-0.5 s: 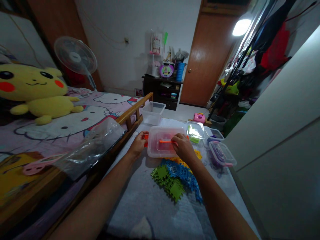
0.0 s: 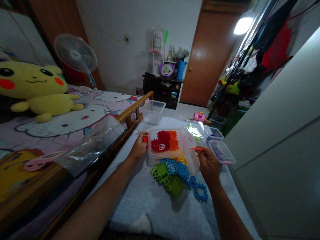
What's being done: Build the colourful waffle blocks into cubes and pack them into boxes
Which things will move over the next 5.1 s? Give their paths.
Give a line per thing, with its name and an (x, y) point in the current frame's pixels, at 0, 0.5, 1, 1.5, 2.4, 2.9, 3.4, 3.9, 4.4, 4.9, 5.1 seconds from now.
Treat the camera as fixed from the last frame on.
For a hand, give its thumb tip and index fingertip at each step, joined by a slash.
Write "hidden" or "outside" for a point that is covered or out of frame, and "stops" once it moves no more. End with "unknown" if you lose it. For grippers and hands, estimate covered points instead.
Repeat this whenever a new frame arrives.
clear box with orange latches: (165, 146) (167, 145) (166, 145) (167, 144) (170, 137) (173, 147) (175, 140) (161, 126) (160, 133) (162, 136) (171, 141)
clear lid with orange handle: (190, 151) (196, 154) (197, 154) (199, 184) (198, 187) (198, 187) (198, 187) (199, 185) (200, 183) (178, 139) (172, 131)
bunch of red and orange waffle blocks: (165, 141) (167, 142) (167, 142) (167, 142) (171, 133) (173, 158) (166, 164) stops
left hand: (149, 145)/(150, 135) (156, 146)/(149, 138) (157, 149)/(154, 144) (157, 150)/(154, 144) (157, 152)/(154, 150) (154, 157)/(156, 156) (153, 150)/(156, 147) (152, 137)/(148, 132) (145, 135)/(146, 136) (150, 133)/(151, 134) (153, 131)/(155, 134)
right hand: (199, 151)/(196, 150) (199, 154)/(196, 153) (199, 156)/(196, 156) (208, 174)/(203, 176) (186, 145)/(185, 141) (187, 151)/(185, 143) (191, 146)/(192, 135) (213, 180)/(200, 170) (208, 170)/(202, 169) (188, 130)/(183, 129) (180, 124)/(178, 124)

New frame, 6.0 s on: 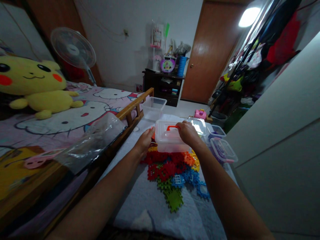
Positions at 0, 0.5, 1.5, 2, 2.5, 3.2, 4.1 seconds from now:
clear box with orange latches: (173, 141) (175, 142) (173, 144) (178, 135) (176, 121) (175, 112) (176, 115)
clear lid with orange handle: (173, 132) (174, 132) (172, 133) (175, 127) (175, 117) (174, 108) (175, 109)
right hand: (180, 128)/(176, 128) (191, 131)/(187, 132) (188, 135)/(185, 135) (195, 131)/(194, 129) (190, 146)/(188, 143) (190, 149)/(186, 147) (191, 149)/(187, 147)

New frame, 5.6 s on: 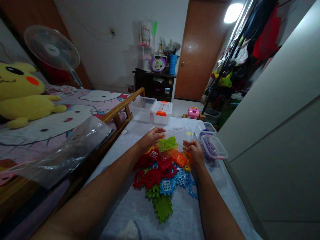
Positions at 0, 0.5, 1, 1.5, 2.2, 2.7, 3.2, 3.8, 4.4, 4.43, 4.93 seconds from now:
clear hinged plastic box: (174, 142) (174, 142) (171, 146) (178, 145) (170, 139) (169, 141) (164, 142) (163, 142) (162, 133) (162, 133) (179, 130)
bunch of lime green waffle blocks: (167, 144) (165, 144) (166, 145) (170, 140) (183, 180) stops
left hand: (165, 134)/(165, 133) (164, 132)/(164, 134) (166, 132)/(164, 133) (168, 148)/(169, 132) (160, 138)/(154, 124) (155, 137)/(155, 135) (157, 140)/(157, 138) (156, 144)/(158, 136) (156, 139)/(155, 131) (157, 138)/(155, 131) (173, 133)/(169, 127)
right hand: (188, 148)/(191, 145) (188, 148)/(190, 145) (187, 145)/(190, 141) (191, 145)/(191, 146) (190, 145)/(190, 141) (184, 135)/(185, 133) (178, 131)/(178, 131) (178, 132)/(178, 130) (178, 134)/(179, 137) (177, 135)/(178, 139) (184, 135)/(189, 137)

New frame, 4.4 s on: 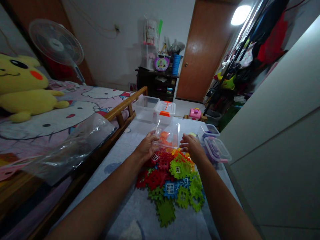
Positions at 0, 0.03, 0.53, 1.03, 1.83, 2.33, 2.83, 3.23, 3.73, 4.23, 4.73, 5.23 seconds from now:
clear hinged plastic box: (167, 134) (168, 133) (184, 131) (184, 129) (183, 125) (181, 123) (180, 121) (180, 121) stops
small clear box with pink latches: (216, 153) (216, 153) (216, 153) (216, 153) (216, 153) (216, 153) (216, 153) (216, 153) (212, 151) (211, 148) (211, 150) (209, 148)
small clear lid with pale handle: (218, 149) (218, 149) (218, 149) (218, 149) (218, 149) (218, 149) (218, 149) (218, 149) (213, 146) (212, 144) stops
left hand: (161, 140)/(160, 132) (161, 139)/(160, 131) (178, 134)/(173, 128) (176, 133)/(174, 130) (165, 136)/(164, 134) (167, 142)/(166, 135) (166, 146)/(168, 141) (171, 148)/(171, 141) (172, 147)/(172, 148) (171, 148)/(171, 149) (175, 151)/(175, 149) (182, 157)/(184, 151)
right hand: (182, 135)/(183, 138) (182, 136)/(182, 140) (188, 136)/(193, 139) (188, 134)/(191, 136) (188, 125)/(190, 126) (188, 123)/(190, 123) (186, 120)/(188, 120) (186, 121)/(188, 121) (212, 140)/(211, 137) (204, 133)/(205, 132) (211, 144)/(211, 143) (211, 152)/(211, 150)

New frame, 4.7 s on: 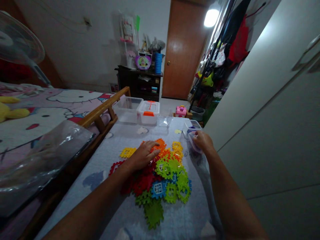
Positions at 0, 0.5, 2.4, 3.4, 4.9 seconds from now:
small clear box with pink latches: (195, 143) (193, 142) (167, 151) (167, 150) (159, 150)
small clear lid with pale handle: (195, 139) (194, 138) (167, 148) stops
bunch of purple waffle blocks: (195, 145) (193, 144) (165, 152) (166, 151) (154, 154)
left hand: (159, 150)/(160, 147) (167, 154)/(169, 149) (154, 141)/(155, 145) (163, 156)/(158, 135) (159, 161)/(155, 138)
right hand: (194, 138)/(194, 137) (194, 146)/(194, 144) (181, 146)/(179, 148) (180, 145)/(179, 146) (176, 149)/(179, 151)

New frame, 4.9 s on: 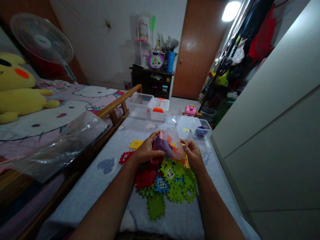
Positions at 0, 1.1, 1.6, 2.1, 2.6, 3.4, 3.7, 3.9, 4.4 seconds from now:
small clear box with pink latches: (166, 145) (156, 144) (158, 137) (166, 144) (165, 147) (163, 141) stops
small clear lid with pale handle: (174, 144) (182, 144) (184, 143) (173, 139) (168, 142) (164, 137) stops
bunch of purple waffle blocks: (162, 146) (165, 156) stops
left hand: (165, 154)/(163, 132) (158, 137)/(155, 124) (148, 129)/(152, 124) (159, 150)/(162, 130) (155, 152)/(162, 131) (151, 138)/(155, 126) (151, 139)/(154, 127) (151, 138)/(154, 127) (153, 137)/(154, 127)
right hand: (183, 145)/(186, 148) (183, 144)/(182, 146) (187, 142)/(184, 144) (184, 138)/(180, 137) (176, 139)/(172, 137) (182, 138)/(179, 134) (180, 140)/(179, 134) (180, 141)/(179, 137) (176, 140)/(179, 137)

